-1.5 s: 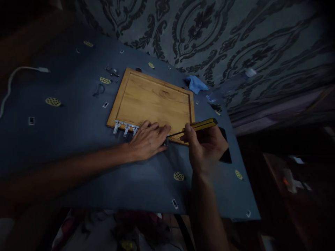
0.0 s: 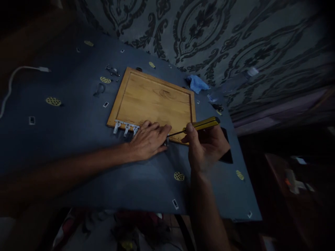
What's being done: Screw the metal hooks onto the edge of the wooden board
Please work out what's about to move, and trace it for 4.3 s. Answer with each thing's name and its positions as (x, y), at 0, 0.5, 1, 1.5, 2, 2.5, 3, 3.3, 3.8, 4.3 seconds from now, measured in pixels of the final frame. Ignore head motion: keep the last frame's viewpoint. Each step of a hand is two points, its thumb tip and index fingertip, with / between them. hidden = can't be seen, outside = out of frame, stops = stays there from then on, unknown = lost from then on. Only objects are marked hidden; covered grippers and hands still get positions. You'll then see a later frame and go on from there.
yellow and black screwdriver: (198, 126) (199, 126) (196, 125) (191, 126) (209, 127) (203, 128) (202, 128) (203, 129) (216, 129) (212, 129)
right hand: (186, 123)/(190, 131) (187, 123)/(191, 131) (184, 126)/(184, 122) (176, 124)/(185, 130) (201, 122)/(199, 130) (193, 126)/(193, 131) (192, 126)/(193, 136) (194, 127)/(197, 139) (207, 126)/(206, 136) (202, 127)/(205, 139)

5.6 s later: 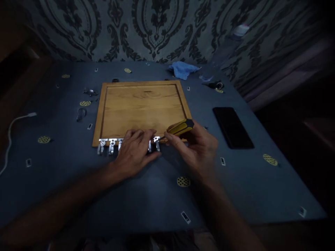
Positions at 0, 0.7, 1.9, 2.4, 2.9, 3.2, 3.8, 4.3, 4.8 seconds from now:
yellow and black screwdriver: (177, 130) (179, 135) (180, 130) (178, 131) (188, 130) (185, 129) (177, 133) (178, 132) (187, 131)
right hand: (163, 132)/(171, 138) (160, 135)/(169, 137) (166, 131)/(168, 127) (165, 133)/(167, 133) (174, 129)/(176, 131) (171, 130)/(174, 129) (167, 134)/(166, 127) (164, 133)/(168, 134) (173, 127)/(177, 133)

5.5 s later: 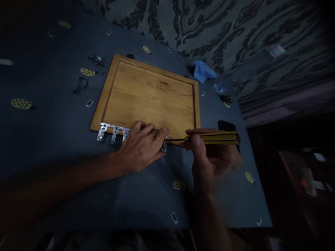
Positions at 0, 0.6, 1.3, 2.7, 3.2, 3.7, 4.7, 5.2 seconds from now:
yellow and black screwdriver: (207, 139) (204, 140) (216, 143) (223, 147) (218, 143) (204, 142) (210, 144) (213, 142)
right hand: (189, 134)/(191, 133) (186, 136)/(188, 135) (199, 134)/(201, 138) (204, 137)/(203, 143) (206, 135)/(200, 142) (188, 138)/(190, 139) (194, 137)/(195, 139) (198, 135)/(197, 137)

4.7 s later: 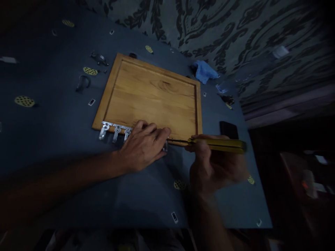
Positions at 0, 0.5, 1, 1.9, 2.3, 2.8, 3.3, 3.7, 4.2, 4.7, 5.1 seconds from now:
yellow and black screwdriver: (212, 144) (215, 142) (205, 143) (207, 140) (207, 139) (216, 143) (216, 140) (207, 140) (205, 140) (205, 141) (225, 145)
right hand: (195, 137)/(197, 139) (200, 135)/(199, 136) (191, 140)/(190, 139) (192, 136)/(196, 133) (194, 138)/(194, 136) (203, 136)/(206, 139) (203, 134)/(206, 137) (194, 137)/(197, 136) (193, 140)/(195, 130) (188, 137)/(191, 137) (217, 139)/(214, 137)

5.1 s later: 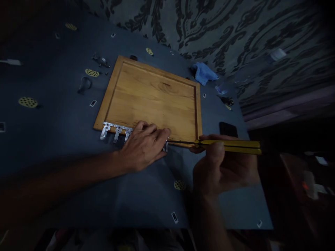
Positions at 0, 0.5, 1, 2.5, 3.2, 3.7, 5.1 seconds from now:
yellow and black screwdriver: (223, 145) (215, 141) (205, 141) (228, 146) (206, 140) (203, 138) (228, 146)
right hand: (215, 139)/(212, 138) (204, 136)/(203, 135) (194, 139)/(194, 133) (219, 137)/(213, 141) (191, 136)/(194, 136) (189, 137)/(189, 133) (212, 139)/(209, 138)

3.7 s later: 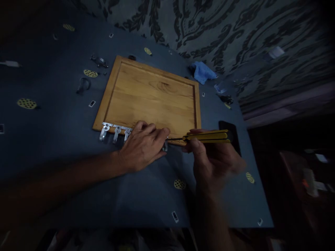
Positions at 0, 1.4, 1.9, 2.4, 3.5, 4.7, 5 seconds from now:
yellow and black screwdriver: (203, 137) (227, 144) (214, 137) (207, 136) hidden (206, 136) (209, 136)
right hand: (188, 136)/(188, 132) (211, 137)/(208, 137) (198, 136)/(198, 134) (193, 137)/(192, 133) unknown

